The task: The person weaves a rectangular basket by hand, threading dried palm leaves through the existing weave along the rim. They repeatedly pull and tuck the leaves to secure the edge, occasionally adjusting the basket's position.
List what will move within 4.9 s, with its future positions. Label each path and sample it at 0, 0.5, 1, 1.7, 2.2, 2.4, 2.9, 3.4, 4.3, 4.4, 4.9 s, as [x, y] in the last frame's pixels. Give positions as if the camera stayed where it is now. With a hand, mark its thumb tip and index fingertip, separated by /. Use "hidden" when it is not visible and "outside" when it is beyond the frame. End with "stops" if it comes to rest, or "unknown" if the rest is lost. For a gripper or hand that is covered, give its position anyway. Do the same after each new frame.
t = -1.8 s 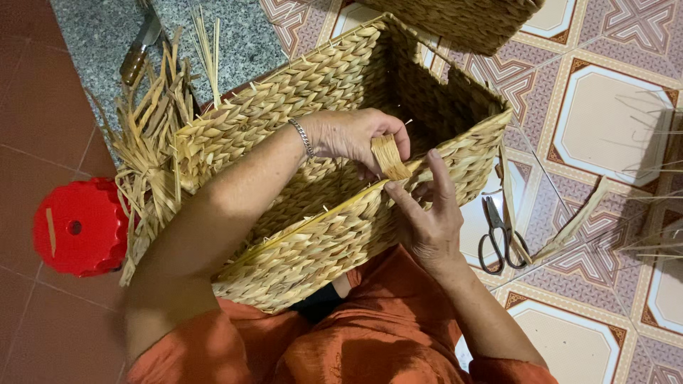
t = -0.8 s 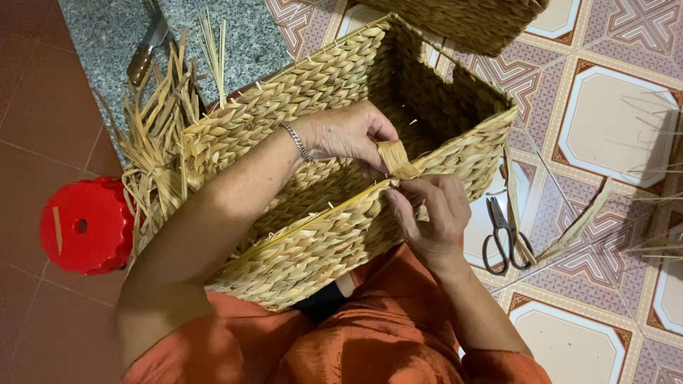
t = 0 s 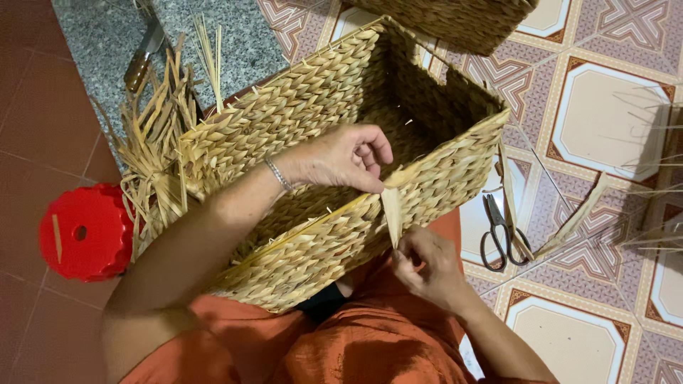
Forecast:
short dried leaf strip: [393, 211] [393, 206] [385, 221] [378, 216] [382, 217] [384, 213] [384, 218] [355, 132] [379, 155] [379, 156] [381, 165]
left hand: [379, 190]/[382, 162] [393, 186]/[383, 175] [384, 182]/[384, 168] [409, 180]/[385, 169] [413, 161]/[396, 165] [409, 163]/[402, 161] [377, 189]/[392, 173] [368, 150]/[348, 104] [369, 150]/[386, 136] [374, 163]/[388, 141] [380, 184]/[387, 169]
right hand: [395, 253]/[402, 253] [387, 213]/[389, 226] [381, 220]/[388, 237] [374, 220]/[385, 241] [379, 225]/[387, 247] [377, 228]/[389, 249] [380, 225]/[401, 245] [403, 183]/[404, 169] [393, 195]/[387, 183] stops

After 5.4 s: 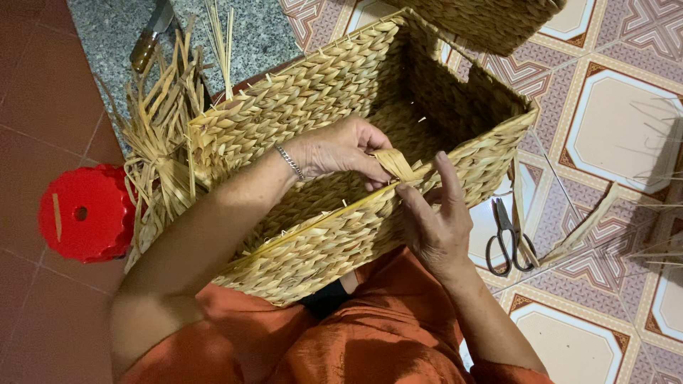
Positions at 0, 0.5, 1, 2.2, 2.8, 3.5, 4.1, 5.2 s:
short dried leaf strip: [394, 163] [398, 161] [401, 166] [393, 205] [388, 191] [384, 170] [387, 169] [383, 206]
left hand: [386, 177]/[395, 169] [394, 180]/[398, 170] [395, 180]/[409, 160] [377, 196]/[395, 168] [396, 189]/[381, 190] [365, 166]/[375, 156] [374, 173]/[379, 161] [381, 186]/[389, 164]
right hand: [401, 197]/[402, 183] [411, 196]/[409, 183] [400, 195]/[410, 196] [388, 221]/[404, 245] [386, 219]/[388, 230] [391, 202]/[383, 191] [393, 202]/[384, 194] [380, 221]/[390, 230]

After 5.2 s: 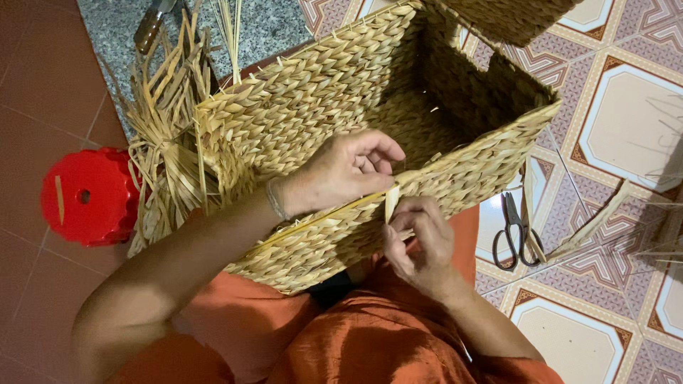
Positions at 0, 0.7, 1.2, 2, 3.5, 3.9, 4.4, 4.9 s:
short dried leaf strip: [392, 203] [389, 202] [388, 199] [373, 172] [387, 179] [388, 181] [387, 183] [381, 187]
left hand: [391, 183]/[399, 160] [378, 192]/[388, 176] [380, 188]/[384, 178] [376, 172]/[381, 158] [373, 183]/[377, 174] [371, 179]/[390, 161] [370, 192]/[387, 161] [367, 190]/[392, 164]
right hand: [388, 218]/[399, 227] [393, 216]/[388, 225] [380, 214]/[388, 228] [404, 203]/[404, 195] [386, 210]/[377, 195] [372, 196]/[385, 194] [378, 194]/[389, 195] [385, 196]/[390, 199]

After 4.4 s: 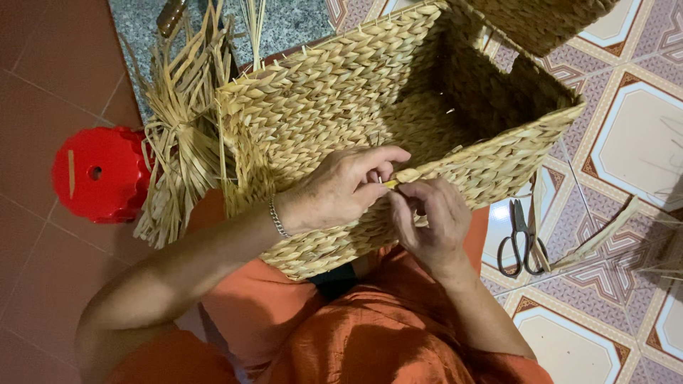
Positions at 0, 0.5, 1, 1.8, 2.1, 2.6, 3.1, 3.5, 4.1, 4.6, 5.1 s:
rectangular woven basket: [388, 135] [387, 133] [388, 133] [381, 143] [398, 129] [383, 123] [378, 126] [379, 119] [404, 127] stops
short dried leaf strip: [403, 177] [398, 181] [396, 191] hidden hidden hidden hidden hidden hidden hidden hidden
long dried leaf strip: [550, 268] [550, 268] [550, 268] [550, 268] [550, 268] [550, 268] [550, 268] [550, 268] [550, 268] [550, 268] outside
left hand: [385, 186]/[405, 155] [382, 183]/[410, 158] [379, 188]/[396, 171] [369, 199]/[368, 153] [360, 188]/[339, 197] [376, 201]/[372, 210] [390, 188]/[384, 193] [390, 191]/[389, 171] [195, 63]/[215, 58] [301, 120]/[307, 119] [289, 123]/[294, 124]
right hand: [394, 188]/[405, 189] [401, 191]/[406, 194] [404, 205]/[407, 214] [452, 205]/[449, 203] [502, 193]/[506, 183] [483, 128]/[482, 118] [471, 140]/[474, 124] [470, 140]/[475, 131] [469, 187]/[478, 193] [491, 190]/[503, 189] [534, 192]/[542, 195]

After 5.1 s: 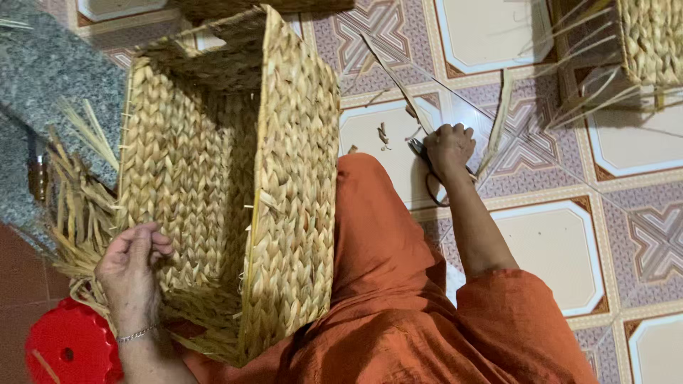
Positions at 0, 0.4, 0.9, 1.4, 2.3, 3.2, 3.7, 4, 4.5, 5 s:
long dried leaf strip: [474, 179] [395, 178] [306, 315] [263, 323] [330, 291] [334, 290] [331, 285] [310, 291] [294, 308] [288, 298]
left hand: [143, 230]/[152, 225] [163, 241]/[172, 235] [248, 265]/[250, 223] [260, 249]/[259, 235] [272, 200]/[268, 199] [266, 202]/[263, 197] [261, 205]/[262, 196] [260, 201]/[263, 192] [261, 196]/[266, 188] [257, 210]/[261, 207]
right hand: [432, 134]/[440, 133] [439, 152]/[444, 151] [371, 274]/[374, 269] [420, 218]/[424, 198] [329, 206]/[326, 202] [293, 197]/[296, 195] [280, 198]/[291, 198] [282, 188]/[291, 195] [271, 197]/[284, 197] [281, 192]/[291, 192]

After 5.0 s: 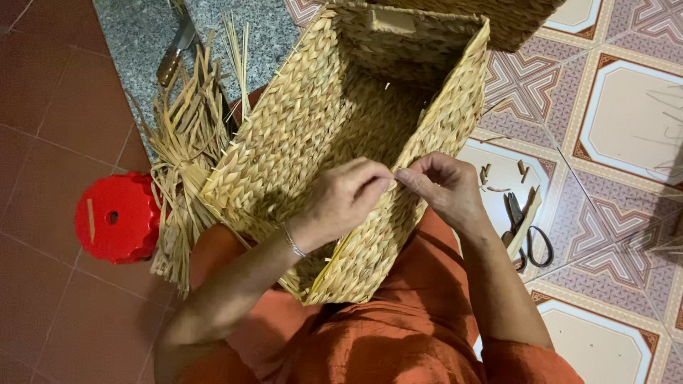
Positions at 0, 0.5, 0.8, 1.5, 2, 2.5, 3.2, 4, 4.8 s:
rectangular woven basket: [351, 149] [344, 149] [344, 148] [342, 151] [350, 148] [358, 143] [366, 139] [358, 153] [357, 154]
long dried leaf strip: [509, 256] [437, 196] [434, 228] [398, 208] [186, 118] [157, 122] [184, 141] [162, 113] [161, 98]
left hand: [381, 179]/[384, 179] [387, 172]/[380, 178] [380, 177]/[370, 185] [361, 159]/[379, 174] [185, 107]/[208, 113] [88, 112]/[90, 107] [114, 131]/[104, 120] [252, 121]/[275, 144] [371, 185]/[378, 178]
right hand: [405, 174]/[409, 179] [438, 198]/[448, 197] [431, 231]/[449, 241] [397, 182]/[395, 175] [392, 174]/[393, 163] [406, 170]/[412, 161] [417, 174]/[420, 172] [396, 189]/[399, 182] [393, 189]/[399, 183]

